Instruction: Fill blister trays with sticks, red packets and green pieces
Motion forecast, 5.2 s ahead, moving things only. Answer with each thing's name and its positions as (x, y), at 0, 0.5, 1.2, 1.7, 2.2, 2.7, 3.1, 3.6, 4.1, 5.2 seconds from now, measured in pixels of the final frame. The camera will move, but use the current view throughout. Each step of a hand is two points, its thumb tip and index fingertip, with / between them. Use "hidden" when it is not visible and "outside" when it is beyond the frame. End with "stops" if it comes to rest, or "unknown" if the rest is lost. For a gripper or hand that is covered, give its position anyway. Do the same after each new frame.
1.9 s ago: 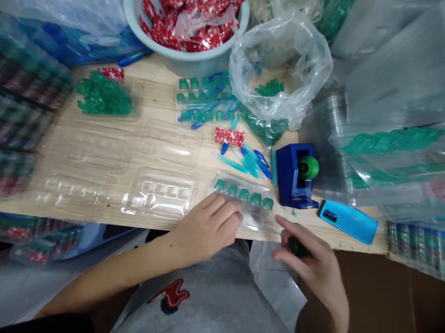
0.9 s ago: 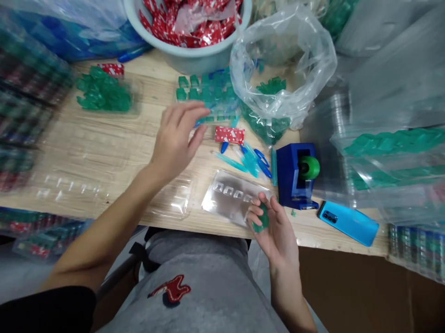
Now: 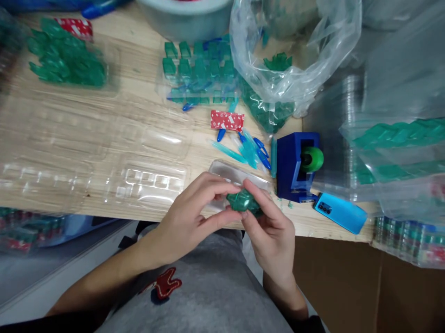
handful of green pieces: (245, 201) (249, 205) (265, 203) (258, 200) (257, 209) (262, 215) (272, 207) (270, 206) (262, 202) (256, 218)
small green piece: hidden (232, 201) (216, 182) (216, 180) stops
small green piece: hidden hidden hidden hidden (243, 202) (236, 205) (222, 179) (228, 184) stops
left hand: (234, 207)/(241, 191) (225, 201)/(239, 193) (210, 184)/(228, 176) (223, 195)/(236, 182) (238, 213)/(250, 197) (232, 201)/(242, 201) (221, 183)/(226, 176) (230, 188)/(231, 179) (220, 180)/(228, 170) (233, 206)/(241, 206)
right hand: (239, 209)/(246, 180) (237, 207)/(239, 175) (258, 201)/(260, 184) (247, 203)/(255, 183) (243, 212)/(254, 193) (243, 213)/(245, 206) (256, 204)/(257, 197) (258, 203)/(258, 195) (257, 204)/(261, 185) (238, 213)/(240, 205)

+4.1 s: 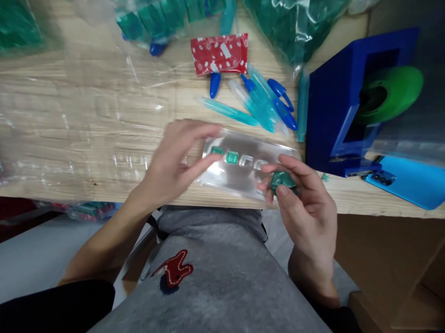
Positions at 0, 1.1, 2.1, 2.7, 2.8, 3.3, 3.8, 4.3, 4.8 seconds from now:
handful of green pieces: (283, 182) (273, 208) (281, 214) (272, 216) (271, 208) (258, 201) (252, 183) (239, 189) hidden
small green piece: hidden (243, 198) (234, 200) (220, 195) (222, 195) (193, 168) outside hidden hidden
left hand: (218, 155)/(227, 138) (236, 193)/(248, 192) (232, 206)/(234, 189) (206, 194)/(221, 190) (206, 196)/(219, 188) (167, 148)/(175, 147) outside (228, 204)/(244, 182) (229, 219)/(216, 213)
right hand: (275, 185)/(281, 156) (246, 200)/(246, 191) (253, 192)/(237, 185) (234, 201)/(227, 205) (235, 197)/(227, 212) (258, 179)/(247, 173) (250, 188)/(254, 172) (238, 205)/(268, 140) (233, 228)/(231, 210)

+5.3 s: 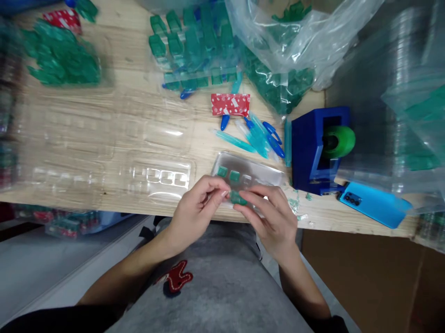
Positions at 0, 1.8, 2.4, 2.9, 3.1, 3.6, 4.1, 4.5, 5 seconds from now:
small green piece: (234, 176) (234, 176) (234, 176) (234, 176) (234, 176) (232, 175) (63, 37) outside hidden
small green piece: (238, 197) (258, 185) (245, 180) (244, 177) (245, 177) (247, 178) stops
left hand: (226, 190)/(230, 192) (186, 173)/(193, 171) (140, 134)/(144, 127) unknown
right hand: (239, 204)/(236, 193) (253, 189)/(251, 181) (237, 183)/(233, 169) (233, 179)/(226, 170) (234, 179)/(227, 171) (236, 182)/(230, 181) outside (268, 35)/(275, 32) outside

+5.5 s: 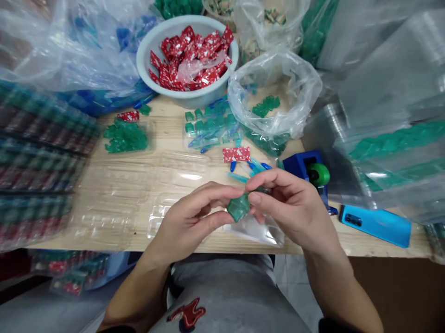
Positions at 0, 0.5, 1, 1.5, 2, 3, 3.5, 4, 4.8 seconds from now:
small green piece: (246, 200) (291, 206) (290, 205) (283, 220) (276, 225) (270, 218) stops
left hand: (233, 216)/(246, 191) (237, 215)/(244, 205) (251, 215)/(251, 204) (270, 230)/(285, 212) (268, 228)/(282, 221) (272, 222)/(272, 217) (264, 226)/(270, 212) (222, 209)/(232, 201) (238, 184)/(242, 168)
right hand: (246, 195)/(248, 189) (280, 207)/(282, 200) (286, 211)/(284, 197) (279, 232)/(287, 210) (275, 240)/(284, 222) (301, 224)/(305, 209) unknown

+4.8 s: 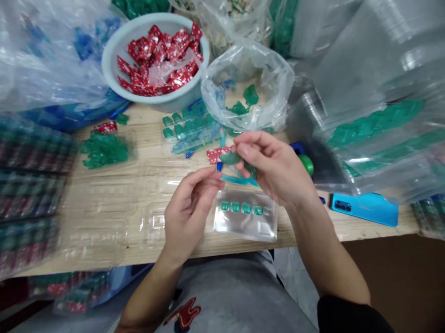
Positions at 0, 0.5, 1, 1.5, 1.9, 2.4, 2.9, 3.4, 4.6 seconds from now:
clear blister tray: (245, 215) (245, 215) (245, 215) (245, 215) (245, 215) (245, 215) (246, 213) hidden (183, 131)
small green piece: (230, 158) (249, 205) (262, 212) (269, 215) (268, 213) (268, 213) (268, 212) hidden hidden
small green piece: (250, 170) (291, 200) (338, 234) (345, 246) (341, 246) (323, 252) (318, 252) (318, 247) (213, 208)
left hand: (214, 188)/(215, 170) (247, 216)/(253, 193) (264, 218)/(270, 208) (277, 218)/(273, 212) (247, 239)/(244, 240) (241, 232)/(237, 239) (243, 234)/(243, 235) unknown
right hand: (229, 140)/(233, 141) (257, 205)/(264, 198) (331, 209)/(336, 207) (339, 225)/(342, 224) (337, 226)/(339, 225) (316, 232)/(317, 229) (312, 234)/(310, 229) (312, 227)/(308, 223) (294, 213)/(289, 196)

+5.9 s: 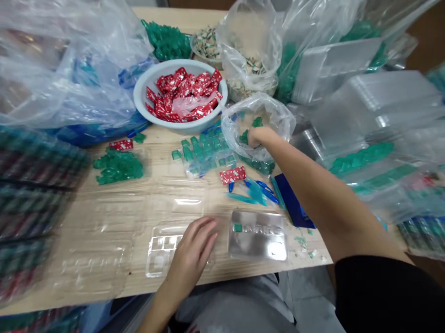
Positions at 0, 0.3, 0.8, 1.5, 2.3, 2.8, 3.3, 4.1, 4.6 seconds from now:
handful of green pieces: hidden hidden (275, 223) (287, 241) (296, 239) (289, 244) (299, 250) (294, 250) (309, 243)
small green piece: hidden hidden (262, 213) (261, 233) (250, 230) (258, 231) (258, 231) (258, 231) hidden
small green piece: hidden hidden hidden hidden hidden hidden (286, 244) (278, 249) (260, 237)
left hand: (213, 236)/(221, 224) (214, 235)/(223, 225) (247, 227)/(253, 204) (255, 237)/(262, 227) (254, 235)/(255, 228) (262, 242)/(265, 228) (277, 254)/(290, 230) (268, 258)/(286, 245) (256, 240)/(263, 231)

